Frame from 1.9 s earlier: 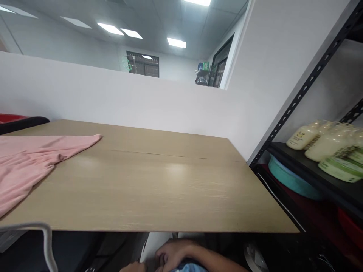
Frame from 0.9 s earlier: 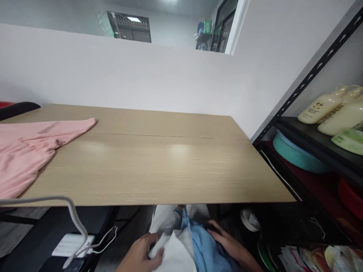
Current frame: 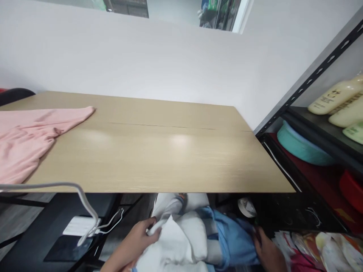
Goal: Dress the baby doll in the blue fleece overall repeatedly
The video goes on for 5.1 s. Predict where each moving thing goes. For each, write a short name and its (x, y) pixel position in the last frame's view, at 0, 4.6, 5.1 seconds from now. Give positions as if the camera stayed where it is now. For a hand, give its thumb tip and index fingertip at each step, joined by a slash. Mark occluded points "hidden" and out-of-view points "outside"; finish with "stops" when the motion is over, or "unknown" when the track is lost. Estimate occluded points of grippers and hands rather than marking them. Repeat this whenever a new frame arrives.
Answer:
baby doll in white top: (170, 246) (186, 139) (186, 139)
right hand: (254, 234)/(248, 234) (203, 140)/(205, 137) (203, 142)/(206, 139)

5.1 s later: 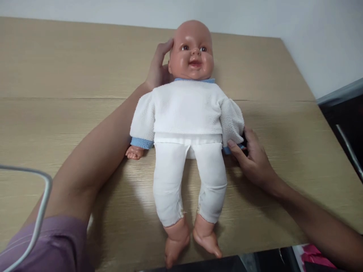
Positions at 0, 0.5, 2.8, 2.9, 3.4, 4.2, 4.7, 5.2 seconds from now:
blue fleece overall: hidden hidden hidden hidden (213, 220) (200, 246) outside hidden
left hand: (172, 39)/(189, 53) (176, 39)/(199, 52) (151, 89)/(161, 88) (161, 117)/(166, 121) (193, 237)/(193, 223) outside outside unknown
right hand: (228, 142)/(230, 128) (228, 143)/(236, 122) (267, 142)/(280, 111) (303, 189)/(319, 145) (237, 217)/(232, 210) (217, 213)/(219, 199) (215, 257)/(210, 252) unknown

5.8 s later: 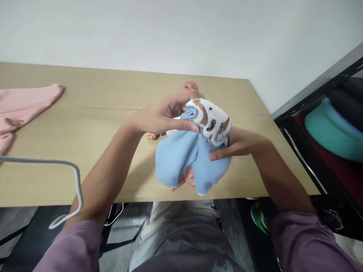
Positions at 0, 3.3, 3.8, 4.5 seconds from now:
blue fleece overall: (193, 150) (188, 175) (185, 166) (191, 169)
left hand: (202, 138)/(196, 122) (165, 174)/(168, 165) (165, 166)/(163, 157) (190, 164)/(191, 151)
right hand: (208, 160)/(198, 146) (186, 174)/(185, 170) (190, 166)/(188, 152) unknown

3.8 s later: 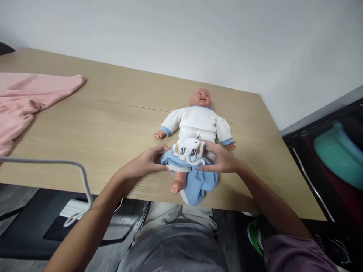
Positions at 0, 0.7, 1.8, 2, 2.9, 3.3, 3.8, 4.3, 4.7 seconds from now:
blue fleece overall: (193, 170) (199, 174) (210, 175) (208, 167) (205, 156) (205, 157) (205, 166) (206, 180) (207, 179)
left hand: (174, 167)/(171, 158) (199, 169)/(201, 156) (196, 175)/(200, 170) (196, 168)/(202, 164) (199, 155)/(209, 154) (208, 166)/(215, 158) (213, 165)/(214, 160) (201, 178)/(212, 165) (205, 178)/(215, 163)

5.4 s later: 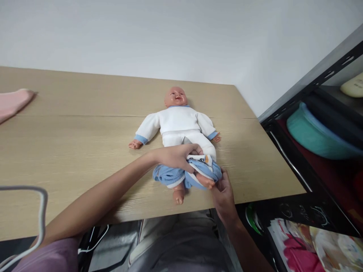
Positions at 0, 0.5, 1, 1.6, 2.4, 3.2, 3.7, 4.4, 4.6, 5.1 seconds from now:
blue fleece overall: (190, 172) (191, 170) (186, 160) (182, 150) (181, 149) (183, 147) (182, 149) (184, 146) stops
left hand: (194, 173)/(203, 159) (192, 178)/(193, 159) (166, 159)/(170, 153) (167, 137)/(165, 135) (161, 128)/(159, 131) (161, 134)/(160, 136) (162, 135)/(161, 135) unknown
right hand: (205, 181)/(212, 167) (207, 180)/(208, 167) (202, 149)/(203, 146) (196, 135)/(197, 135) (199, 129)/(203, 137) (200, 134)/(203, 137) unknown

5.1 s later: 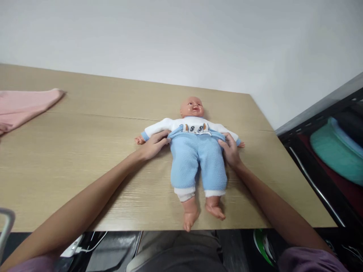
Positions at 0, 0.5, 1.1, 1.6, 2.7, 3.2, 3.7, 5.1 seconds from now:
left hand: (171, 139)/(172, 142) (175, 128)/(174, 132) (170, 127)/(169, 129) (168, 132)/(169, 132) (160, 130)/(158, 129) (162, 125)/(161, 128) (168, 127)/(169, 128) (181, 118)/(178, 120)
right hand: (219, 139)/(220, 141) (212, 129)/(215, 131) (207, 116)/(209, 117) unknown

